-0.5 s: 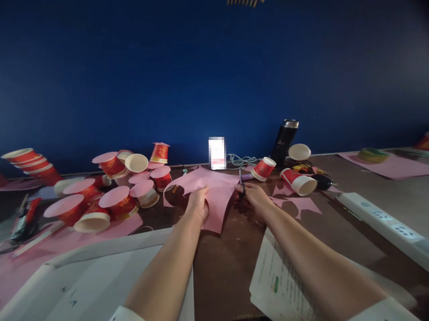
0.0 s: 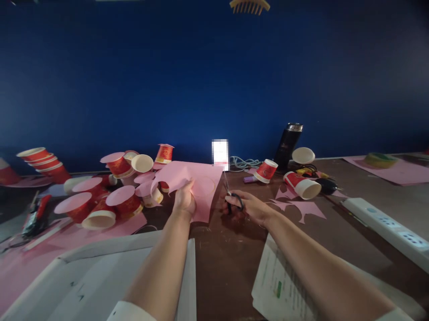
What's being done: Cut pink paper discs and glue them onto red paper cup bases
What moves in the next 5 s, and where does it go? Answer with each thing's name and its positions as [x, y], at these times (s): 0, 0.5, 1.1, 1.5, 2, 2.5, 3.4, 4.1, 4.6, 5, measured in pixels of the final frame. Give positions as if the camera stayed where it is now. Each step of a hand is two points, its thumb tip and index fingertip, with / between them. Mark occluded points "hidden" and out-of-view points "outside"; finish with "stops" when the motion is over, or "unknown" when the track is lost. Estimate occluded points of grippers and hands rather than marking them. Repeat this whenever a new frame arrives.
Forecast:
right hand: [227, 197]/[224, 198] [222, 197]/[219, 205] [221, 197]/[221, 206] [220, 198]/[221, 206] [220, 197]/[221, 206] [219, 198]/[221, 205] [219, 199]/[219, 205] stops

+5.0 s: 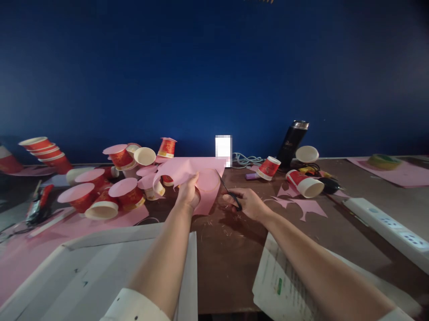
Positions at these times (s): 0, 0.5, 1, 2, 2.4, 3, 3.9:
left hand: [199, 171]/[196, 170] [199, 171]/[195, 169] [206, 173]/[203, 170] [209, 177]/[205, 171] [209, 176]/[206, 171] [208, 176]/[203, 168] [210, 177]/[207, 171]

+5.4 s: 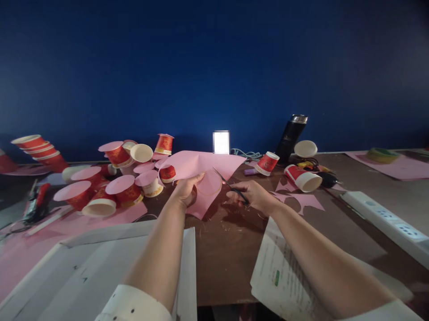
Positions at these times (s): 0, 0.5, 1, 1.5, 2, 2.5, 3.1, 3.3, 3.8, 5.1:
pink paper sheet with circular cutouts: [204, 172] [205, 171] [205, 171] [207, 172] [206, 172] [206, 171] [205, 173] [205, 173] [206, 174] [220, 165]
black-handled scissors: [231, 187] [231, 188] [232, 189] [231, 190] [231, 189] [232, 189] [233, 191] [233, 192] [236, 193] [237, 176]
left hand: [205, 172]/[201, 166] [204, 172]/[199, 165] [203, 171]/[198, 166] [205, 173]/[204, 169] [205, 172]/[203, 170] [205, 172]/[201, 167] [205, 172]/[201, 169] [205, 173]/[201, 168] [206, 174]/[205, 170] [228, 176]/[225, 175]
right hand: [226, 194]/[228, 198] [227, 195]/[228, 198] [228, 197]/[226, 199] [227, 199]/[226, 201] [228, 196]/[228, 200] [228, 197]/[231, 201] [229, 198]/[235, 205] [229, 199]/[233, 205] [232, 201]/[236, 207] [235, 176]/[235, 186]

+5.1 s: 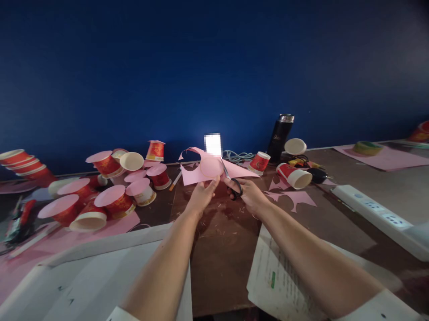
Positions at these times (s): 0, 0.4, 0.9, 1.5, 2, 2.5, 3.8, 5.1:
black-handled scissors: [228, 178] [225, 184] [223, 185] stops
left hand: [220, 179]/[218, 178] [220, 182]/[218, 184] [217, 187]/[216, 187] [217, 188]/[220, 186] [200, 173]/[204, 175] [202, 176]/[205, 177] unknown
right hand: [225, 179]/[227, 189] [219, 185]/[221, 194] [217, 190]/[220, 198] [217, 189]/[212, 186] [214, 196]/[209, 187] [215, 192]/[211, 192] stops

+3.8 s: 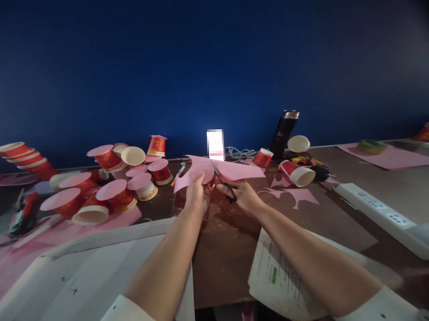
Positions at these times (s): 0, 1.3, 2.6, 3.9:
black-handled scissors: [223, 183] [224, 184] [217, 195] [224, 183]
right hand: [217, 186]/[215, 189] [217, 187]/[216, 188] [208, 201]/[215, 204] [221, 185]/[219, 191]

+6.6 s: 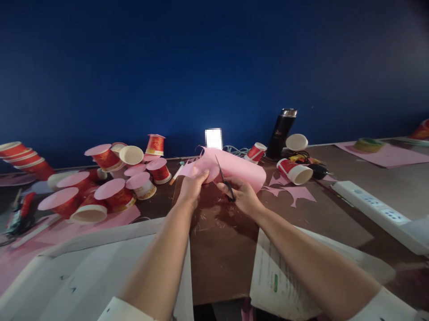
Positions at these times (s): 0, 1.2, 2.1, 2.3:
pink paper sheet with circular cutouts: [223, 167] [231, 169] [231, 169] [236, 170]

